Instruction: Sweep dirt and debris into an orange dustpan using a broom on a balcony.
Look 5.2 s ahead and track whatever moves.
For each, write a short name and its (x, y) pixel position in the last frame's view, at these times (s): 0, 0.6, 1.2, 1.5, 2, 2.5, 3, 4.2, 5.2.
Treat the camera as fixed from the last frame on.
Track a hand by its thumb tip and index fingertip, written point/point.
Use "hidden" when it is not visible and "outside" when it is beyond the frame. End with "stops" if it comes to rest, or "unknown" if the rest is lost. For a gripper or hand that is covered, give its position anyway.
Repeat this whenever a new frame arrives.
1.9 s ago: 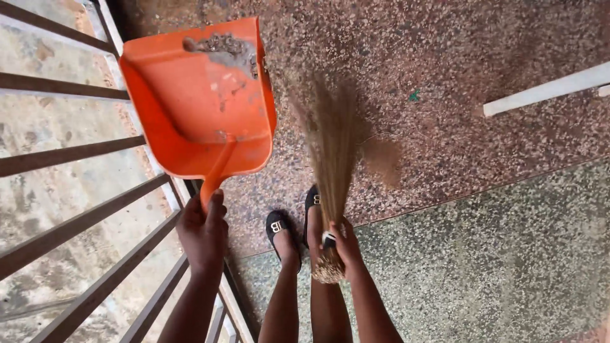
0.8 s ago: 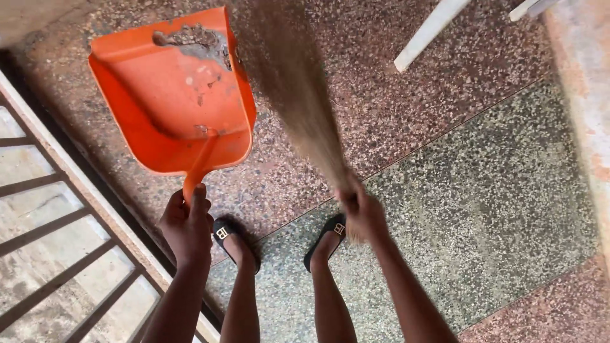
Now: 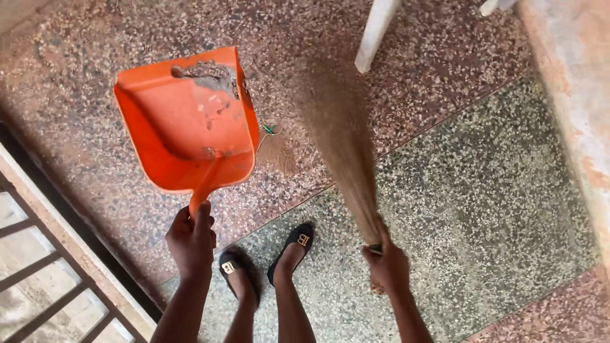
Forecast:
orange dustpan: (189, 124) (238, 170) (349, 154) (410, 133) (455, 96) (490, 45) (481, 27) outside outside
straw hand broom: (351, 171) (327, 212) (418, 210) (377, 228) (523, 191) (511, 129) (476, 102) (461, 59) outside
left hand: (204, 203)/(207, 214) (232, 250)/(232, 259) (338, 227)/(334, 233) (393, 205)/(387, 211) (437, 160)/(426, 171) (479, 109)/(464, 121) (484, 87)/(464, 98) (445, 50)/(432, 64) (399, 27)/(391, 36)
right hand: (360, 248)/(376, 217) (316, 287)/(339, 261) (386, 251)/(397, 243) (379, 274)/(393, 241) (483, 221)/(492, 223) (530, 198)/(529, 178) (487, 169)/(490, 148) (476, 83)/(471, 56) (415, 14)/outside

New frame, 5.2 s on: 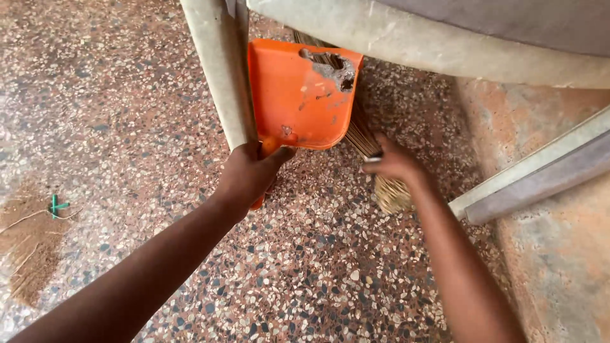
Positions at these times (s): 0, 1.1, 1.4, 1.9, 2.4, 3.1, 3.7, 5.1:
orange dustpan: (301, 97) (313, 94) (337, 83) (375, 106) (345, 174) (275, 251) hidden outside
straw hand broom: (362, 138) (248, 148) (312, 185) (399, 209) (358, 242) (398, 317) outside outside
left hand: (290, 149)/(281, 161) (300, 146)/(291, 158) (310, 138)/(307, 150) (319, 152)/(321, 163) (266, 223)/(261, 239) outside unknown
right hand: (362, 170)/(376, 133) (338, 219)/(330, 175) (324, 222)/(327, 190) (382, 270)/(407, 248) (342, 246)/(354, 219) (363, 310)/(374, 258) unknown

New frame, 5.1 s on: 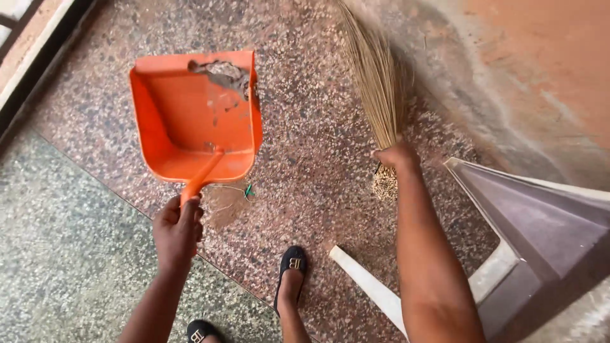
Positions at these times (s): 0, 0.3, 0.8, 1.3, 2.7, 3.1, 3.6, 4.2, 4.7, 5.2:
orange dustpan: (198, 119) (191, 126) (173, 139) (128, 158) (111, 267) (112, 279) (176, 269) (169, 266) (171, 265) (176, 267)
straw hand broom: (381, 100) (326, 147) (341, 128) (318, 138) (284, 238) (323, 265) (294, 201) (209, 254) (212, 258) (202, 286)
small green plastic scrap: (249, 191) (249, 191) (249, 191) (249, 191) (249, 191) (249, 191) (249, 191) (174, 244) (182, 254) (152, 275)
pile of brown dirt and twigs: (227, 203) (227, 203) (227, 203) (227, 203) (227, 203) (227, 203) (227, 203) (175, 259) (173, 264) hidden
left hand: (192, 199)/(200, 199) (190, 201)/(196, 202) (178, 211)/(184, 209) (147, 231)/(154, 231) (108, 338)/(116, 330) (106, 342)/(116, 338) (151, 306)/(148, 307) (155, 284)/(147, 287) (156, 288)/(149, 289) (167, 289)/(166, 286)
right hand: (374, 154)/(395, 140) (326, 221)/(350, 193) (335, 200)/(351, 184) (332, 217)/(352, 182) (258, 313)/(285, 291) (292, 332)/(318, 316) (284, 256)/(300, 240) (236, 318)/(245, 284) (241, 333)/(250, 297) outside/(244, 326)

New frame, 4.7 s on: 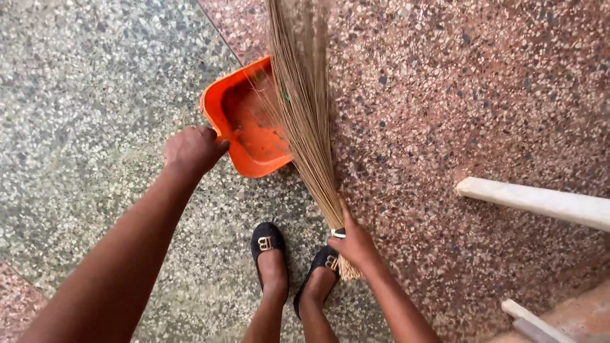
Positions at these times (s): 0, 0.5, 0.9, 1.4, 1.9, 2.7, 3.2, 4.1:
orange dustpan: (252, 120) (251, 129) (245, 100) (230, 96) (229, 89) (271, 105) (262, 113) (153, 25)
straw hand broom: (310, 129) (316, 147) (333, 154) (360, 183) (380, 202) outside outside (389, 154)
small green plastic scrap: (286, 96) (277, 84) (269, 7) (253, 68) (242, 111) (261, 123) (263, 141) (178, 62)
pile of brown dirt and twigs: (267, 110) hidden hidden hidden (226, 106) (268, 100) (245, 143) (158, 59)
left hand: (227, 143)/(212, 146) (236, 154)/(228, 153) (243, 161)/(242, 164) (223, 185)/(223, 190) (217, 187)/(219, 193) (245, 227)/(246, 229) (245, 214)/(245, 224) (146, 115)/(149, 128)
right hand: (331, 239)/(349, 195) (353, 261)/(373, 219) (379, 314)/(408, 262) outside outside outside/(459, 310) outside/(558, 305) (309, 213)/(340, 216)

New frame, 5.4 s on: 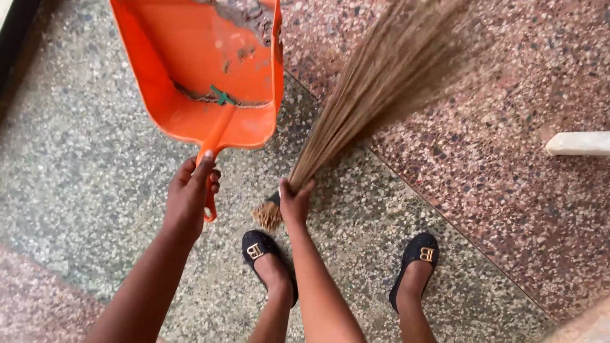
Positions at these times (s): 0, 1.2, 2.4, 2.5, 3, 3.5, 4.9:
orange dustpan: (205, 72) (200, 95) (274, 121) (268, 123) (267, 123) (269, 127) (194, 107)
straw hand broom: (357, 105) (315, 92) (392, 71) (332, 98) (389, 62) (350, 117) (372, 136)
small green plastic scrap: (221, 96) (216, 120) (254, 132) (251, 133) (244, 133) (247, 138) (202, 128)
pile of brown dirt and twigs: (204, 97) (201, 123) (249, 130) (246, 130) (256, 128) (264, 130) (193, 128)
left hand: (208, 154)/(215, 164) (205, 184)/(223, 196) (246, 147)/(231, 152) (245, 149)/(229, 152) (237, 154)/(224, 152) (229, 166)/(226, 163) (190, 180)/(201, 186)
right hand: (282, 179)/(315, 173) (351, 189)/(367, 157) (375, 170)/(399, 144) (351, 196)/(366, 169) (381, 169)/(403, 148) (352, 236)/(360, 212) (290, 208)/(322, 202)

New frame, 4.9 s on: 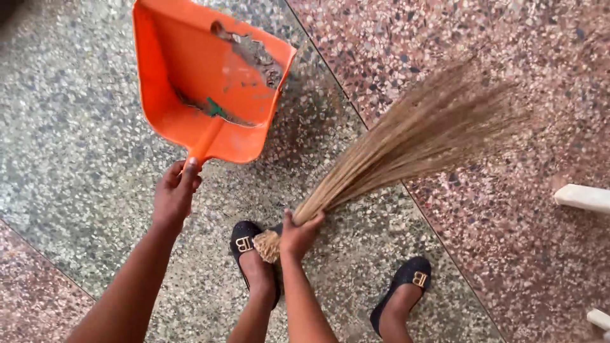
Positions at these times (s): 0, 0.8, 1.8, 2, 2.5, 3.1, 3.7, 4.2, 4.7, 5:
orange dustpan: (212, 84) (210, 106) (243, 122) (243, 120) (236, 121) (219, 130) (219, 146) (223, 146) (219, 153) (182, 156)
straw hand broom: (386, 152) (354, 69) (355, 86) (362, 64) (390, 97) (249, 137) (286, 133) (385, 109) (331, 138) (413, 72)
small green plastic scrap: (215, 109) (206, 131) (220, 134) (219, 132) (211, 132) (202, 134) (201, 152) (201, 155) (196, 166) (163, 172)
pile of brown dirt and twigs: (205, 107) (194, 127) (221, 142) (218, 139) (208, 136) (200, 139) (196, 156) (198, 161) (196, 173) (163, 178)
left hand: (192, 163)/(200, 171) (184, 184)/(186, 194) (212, 148)/(191, 150) (211, 147)/(190, 149) (193, 156)/(179, 156) (189, 152)/(169, 152) (189, 172)/(169, 177) (189, 175)/(174, 178) (176, 191)/(166, 191) (141, 197)/(133, 192)
right hand: (287, 210)/(321, 209) (299, 154)/(341, 141) (362, 186)/(388, 150) (351, 171)/(377, 138) (366, 216)/(401, 180) (278, 243)/(299, 193) (293, 247)/(314, 214) (354, 217)/(394, 187) (324, 268)/(352, 234) (376, 179)/(418, 149)

